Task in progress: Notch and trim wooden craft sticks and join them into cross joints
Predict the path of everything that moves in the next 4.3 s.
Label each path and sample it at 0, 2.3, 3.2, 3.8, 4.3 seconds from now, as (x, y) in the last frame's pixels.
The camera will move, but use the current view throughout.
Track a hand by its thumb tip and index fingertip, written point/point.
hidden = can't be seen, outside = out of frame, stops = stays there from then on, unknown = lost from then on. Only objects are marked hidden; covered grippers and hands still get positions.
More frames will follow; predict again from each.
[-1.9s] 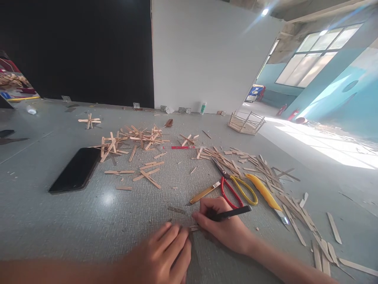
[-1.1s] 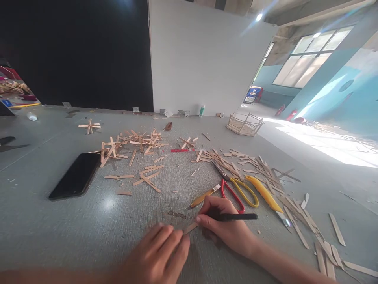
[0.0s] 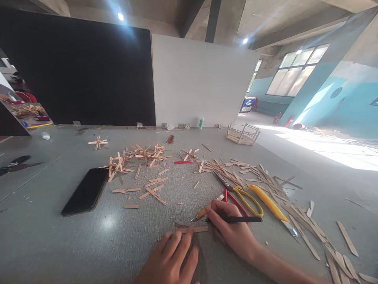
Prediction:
black pen: (235, 219) (237, 226) (235, 225) (226, 229) (228, 230)
wooden craft stick: (195, 230) hidden (195, 239) (194, 237) (193, 235)
right hand: (204, 207)/(214, 224) (206, 214)/(211, 226) (202, 216)/(211, 229) (199, 226)/(210, 239) (199, 225)/(211, 242)

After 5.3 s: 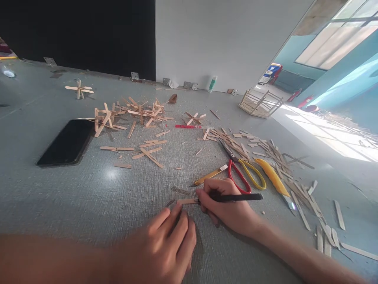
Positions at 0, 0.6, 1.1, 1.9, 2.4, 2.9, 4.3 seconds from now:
black pen: (232, 198) (241, 178) (235, 205) (234, 204) (233, 202) (233, 200) (232, 198)
right hand: (195, 190)/(208, 208) (214, 167)/(222, 183) (196, 198)/(211, 209) (198, 196)/(211, 212) (198, 196)/(211, 212) (198, 195)/(212, 210) (203, 196)/(220, 209)

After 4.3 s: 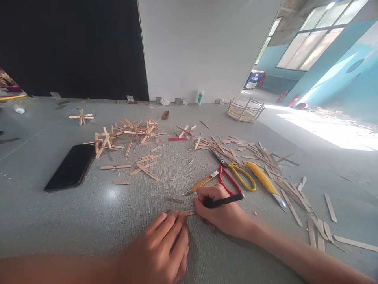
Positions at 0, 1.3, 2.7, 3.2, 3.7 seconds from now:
black pen: (221, 202) (223, 204) (222, 200) (228, 185) (226, 188)
right hand: (195, 203)/(211, 213) (193, 202)/(208, 214) (195, 204)/(211, 209) (200, 183)/(214, 195) (198, 185)/(212, 198)

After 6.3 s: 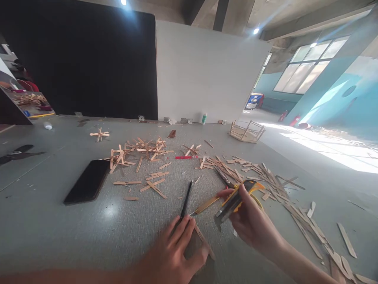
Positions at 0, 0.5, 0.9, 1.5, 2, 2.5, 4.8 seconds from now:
wooden craft stick: (203, 238) (198, 227) (197, 227) (196, 228) (198, 229) (198, 228) (194, 227)
yellow and black utility knife: (237, 200) (241, 219) (243, 217) (250, 217) (249, 217) (248, 218) (263, 222)
left hand: (194, 257)/(207, 245) (204, 280)/(213, 234) (192, 269)/(206, 235) (195, 270)/(205, 240) (199, 263)/(212, 240) (198, 261)/(214, 238) (179, 242)/(196, 235)
right hand: (233, 186)/(220, 196) (214, 215)/(213, 223) (216, 212)/(214, 225) (220, 207)/(217, 217) (219, 208)/(215, 218) (218, 208)/(214, 219) (222, 209)/(213, 215)

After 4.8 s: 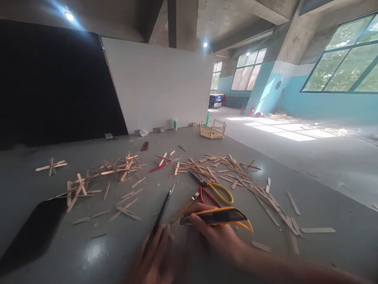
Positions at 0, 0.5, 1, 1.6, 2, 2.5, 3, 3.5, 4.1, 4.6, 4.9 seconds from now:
yellow and black utility knife: (216, 217) (216, 230) (220, 234) (218, 229) (217, 235) (219, 238) (216, 229) (216, 229) (216, 231) (215, 241) (216, 239)
left hand: (161, 265)/(177, 249) outside/(188, 255) outside/(191, 240) outside/(191, 242) outside/(187, 242) outside/(186, 241) outside/(188, 239) outside/(186, 240) outside/(186, 242) outside/(182, 248) outside/(181, 250)
right hand: (190, 215)/(186, 223) (180, 231)/(185, 241) (180, 234)/(183, 242) (176, 232)/(187, 240) (173, 229)/(187, 241) (174, 233)/(191, 243) (175, 229)/(189, 240) (175, 229)/(188, 239) (175, 229)/(189, 241) stops

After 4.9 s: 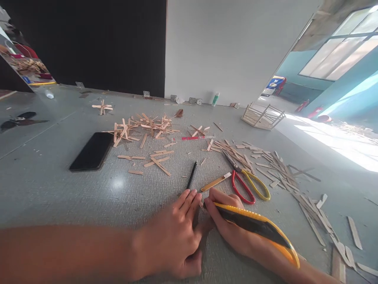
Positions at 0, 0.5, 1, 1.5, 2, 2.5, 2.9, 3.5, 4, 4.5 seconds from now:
wooden craft stick: (203, 208) (204, 209) (204, 208) (204, 208) (203, 208) (204, 208) (203, 214) (219, 198) (220, 197) (207, 199)
yellow and black utility knife: (255, 225) (257, 214) (255, 219) (259, 228) (260, 222) (257, 217) (270, 222) (272, 218) (269, 216) (269, 215)
left hand: (201, 253)/(204, 214) (202, 255)/(207, 215) (202, 254)/(206, 215) (201, 255)/(204, 217) (202, 253)/(208, 213) (202, 254)/(207, 213) (185, 217)/(193, 217) (212, 201)/(202, 211) (216, 201)/(206, 210) (206, 202)/(197, 210)
right hand: (205, 196)/(218, 214) (208, 197)/(218, 214) (206, 197)/(217, 213) (205, 198)/(219, 215) (206, 198)/(218, 215) (205, 198)/(216, 213) (214, 191)/(219, 206) stops

